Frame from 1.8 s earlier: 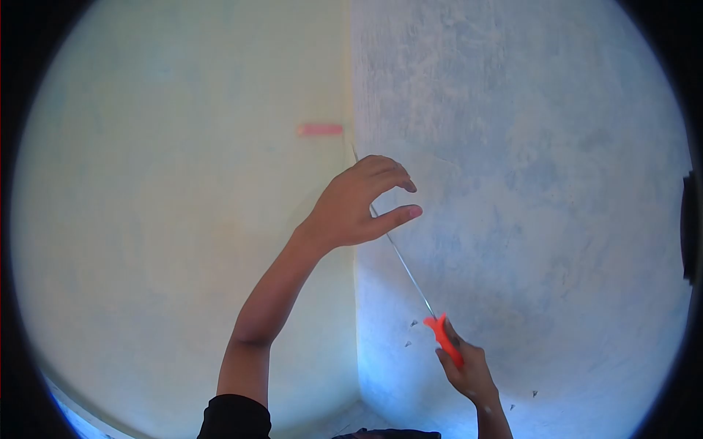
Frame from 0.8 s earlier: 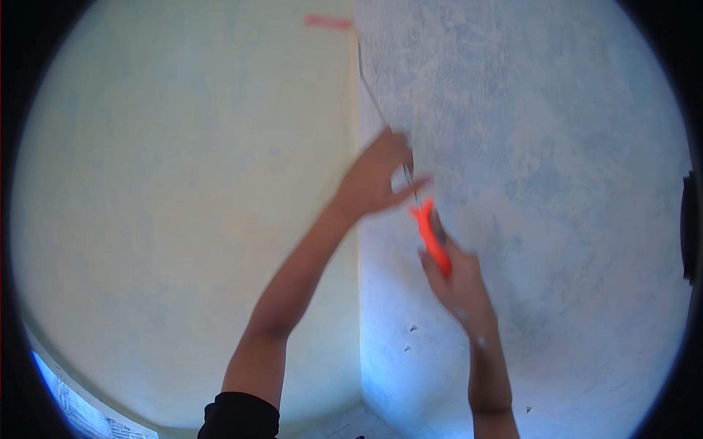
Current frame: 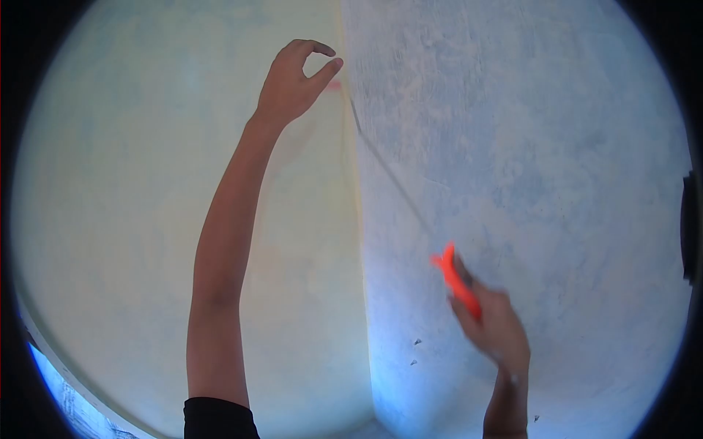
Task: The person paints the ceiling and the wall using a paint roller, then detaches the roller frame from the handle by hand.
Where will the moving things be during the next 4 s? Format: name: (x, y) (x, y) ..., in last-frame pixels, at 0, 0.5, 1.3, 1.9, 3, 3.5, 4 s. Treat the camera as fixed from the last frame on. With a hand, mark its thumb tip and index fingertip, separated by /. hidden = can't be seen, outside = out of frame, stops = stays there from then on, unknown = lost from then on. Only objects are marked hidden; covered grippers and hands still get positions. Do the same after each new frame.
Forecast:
paint roller with orange handle: (400, 189) outside outside (382, 300) (382, 322) (386, 274) (385, 308)
left hand: (339, 62)/(327, 54) (355, 68)/(342, 58) (337, 76)/(326, 67) (406, 302)/(406, 286) (399, 347)/(410, 338) (394, 287)/(405, 280) (401, 322)/(408, 314)
right hand: (455, 299)/(460, 262) outside outside (422, 389)/(420, 362) (431, 403)/(427, 409) (425, 361)/(420, 364) (430, 380)/(428, 372)

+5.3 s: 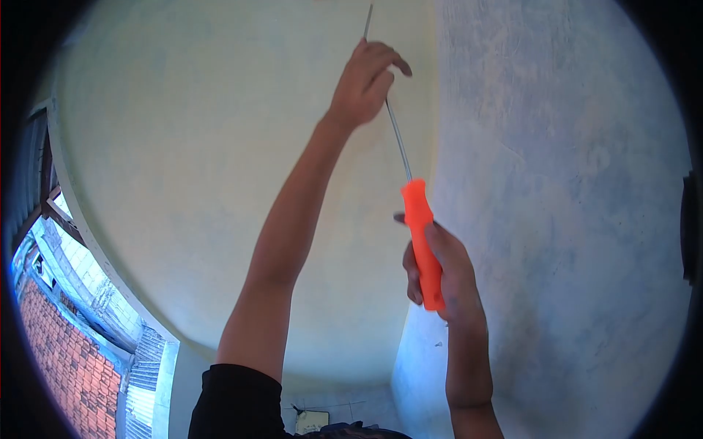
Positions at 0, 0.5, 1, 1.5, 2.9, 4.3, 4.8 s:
paint roller with orange handle: (388, 104) (367, 277) (342, 65) (345, 266) (289, 143) (234, 133) (244, 206)
left hand: (388, 81)/(401, 75) (371, 292)/(383, 288) (338, 30)/(338, 6) (348, 286)/(348, 256) (290, 138)/(288, 105) (237, 117)/(238, 87) (238, 208)/(238, 175)
right hand: (434, 219)/(400, 223) (391, 378)/(372, 381) (398, 169)/(364, 172) (369, 370)/(357, 385) (322, 260)/(310, 280) (268, 250)/(253, 268) (274, 318)/(270, 337)

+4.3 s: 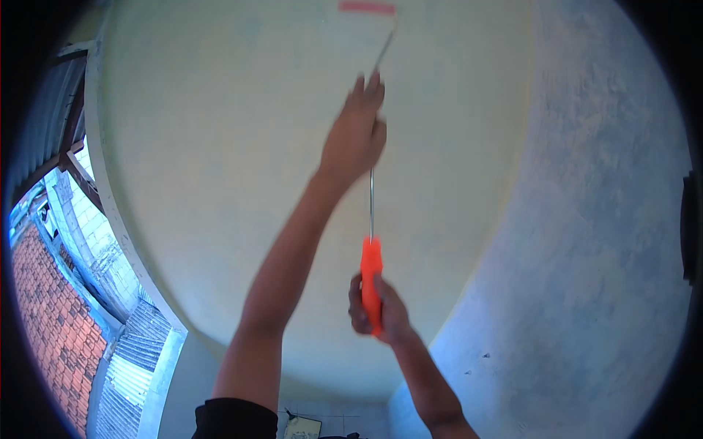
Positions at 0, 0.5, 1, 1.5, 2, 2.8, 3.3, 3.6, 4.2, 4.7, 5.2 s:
paint roller with orange handle: (370, 137) (344, 216) (337, 228) (312, 125) (321, 251) (300, 182) (344, 301) (316, 188) (365, 281) (367, 269) (386, 138)
left hand: (373, 120)/(380, 87) (342, 218)/(352, 182) (336, 233)/(344, 199) (322, 102)/(324, 64) (321, 252)/(327, 218) (303, 169)/(310, 135) (351, 310)/(347, 284) (322, 171)/(321, 134) (367, 289)/(373, 263) (367, 275)/(374, 245) (387, 126)/(399, 91)
right hand: (379, 272)/(354, 287) (353, 338)/(338, 355) (345, 340)/(333, 358) (320, 250)/(305, 276) (327, 375)/(316, 383) (322, 311)/(304, 323) (357, 385)/(351, 403) (338, 316)/(323, 329) (364, 383)/(348, 388) (363, 373)/(348, 379) (374, 282)/(357, 285)

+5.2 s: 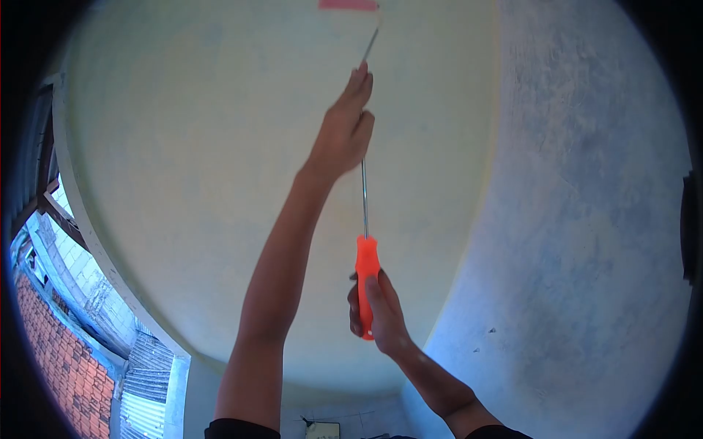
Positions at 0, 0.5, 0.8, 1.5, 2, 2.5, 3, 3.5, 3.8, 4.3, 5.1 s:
paint roller with orange handle: (362, 132) (382, 280) (396, 155) (415, 190) (436, 196) (437, 202) (421, 347) (416, 406) (420, 420) (409, 418) outside
left hand: (362, 120)/(369, 83) (385, 286)/(390, 254) (394, 138)/(402, 100) (416, 189)/(420, 151) (438, 191)/(438, 157) (436, 199)/(439, 165) (429, 347)/(425, 324) (386, 421)/(379, 409) outside outside outside
right hand: (373, 280)/(355, 285) (393, 387)/(379, 388) (405, 286)/(385, 293) (421, 320)/(397, 323) (450, 319)/(424, 322) (445, 315)/(424, 327) (434, 417)/(425, 425) outside (433, 438)/outside (419, 432)/outside outside

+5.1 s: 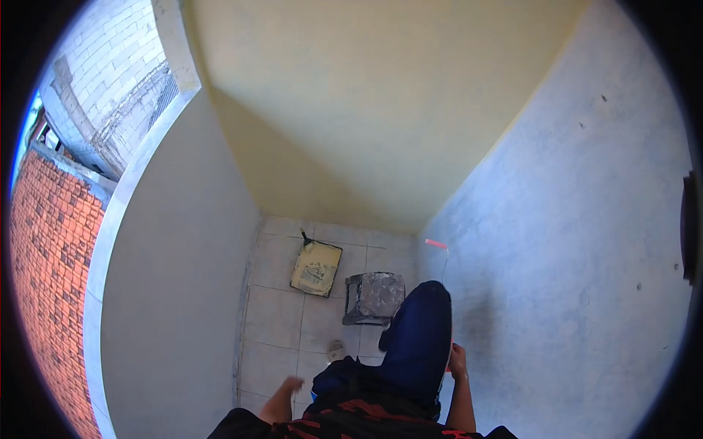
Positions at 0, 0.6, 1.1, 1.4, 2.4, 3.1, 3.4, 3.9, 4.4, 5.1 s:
paint roller with orange handle: (445, 274) (406, 319) (326, 264) (292, 187) (301, 105) (286, 80) (291, 146) (284, 34) (301, 163) (325, 180)
left hand: (307, 383)/(303, 387) (279, 387)/(280, 389) (250, 316)/(254, 312) (259, 232)/(273, 232) (291, 136)/(299, 149) (273, 106)/(283, 118) (281, 170)/(290, 181) (275, 60)/(286, 71) (294, 188)/(301, 200) (321, 203)/(324, 215)
right hand: (448, 341)/(443, 348) (406, 365)/(402, 373) (332, 335)/(330, 339) (286, 265)/(286, 271) (289, 180)/(293, 186) (268, 146)/(260, 161) (277, 204)/(271, 221) (277, 100)/(265, 119) (293, 216)/(284, 234) (318, 230)/(308, 248)

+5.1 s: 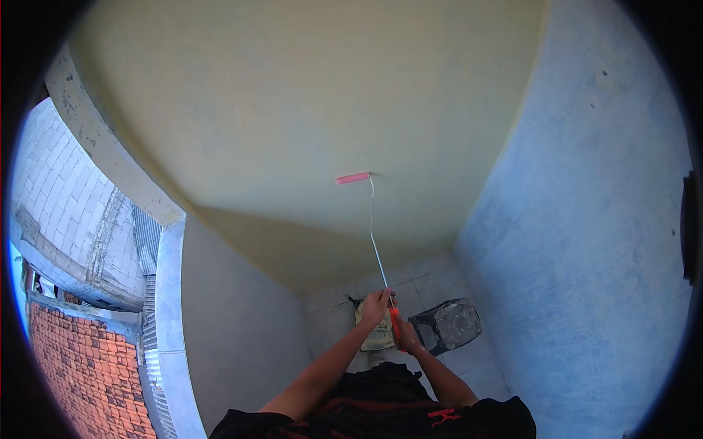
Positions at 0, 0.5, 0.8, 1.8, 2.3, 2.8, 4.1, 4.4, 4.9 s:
paint roller with orange handle: (379, 261) (355, 169) (378, 236) (386, 242) (388, 242) (389, 135) (396, 244) (393, 152) (400, 254)
left hand: (389, 288)/(394, 295) (373, 212)/(384, 222) (388, 267)/(396, 277) (398, 269)/(403, 280) (397, 268)/(401, 281) (401, 176)/(408, 195) (407, 269)/(409, 286) (413, 191)/(417, 213) (410, 276)/(412, 292)
right hand: (398, 314)/(395, 333) (387, 249)/(386, 270) (398, 295)/(397, 313) (405, 298)/(401, 317) (404, 297)/(399, 317) (409, 220)/(400, 247) (414, 301)/(411, 321) (426, 231)/(424, 259) (418, 307)/(414, 330)

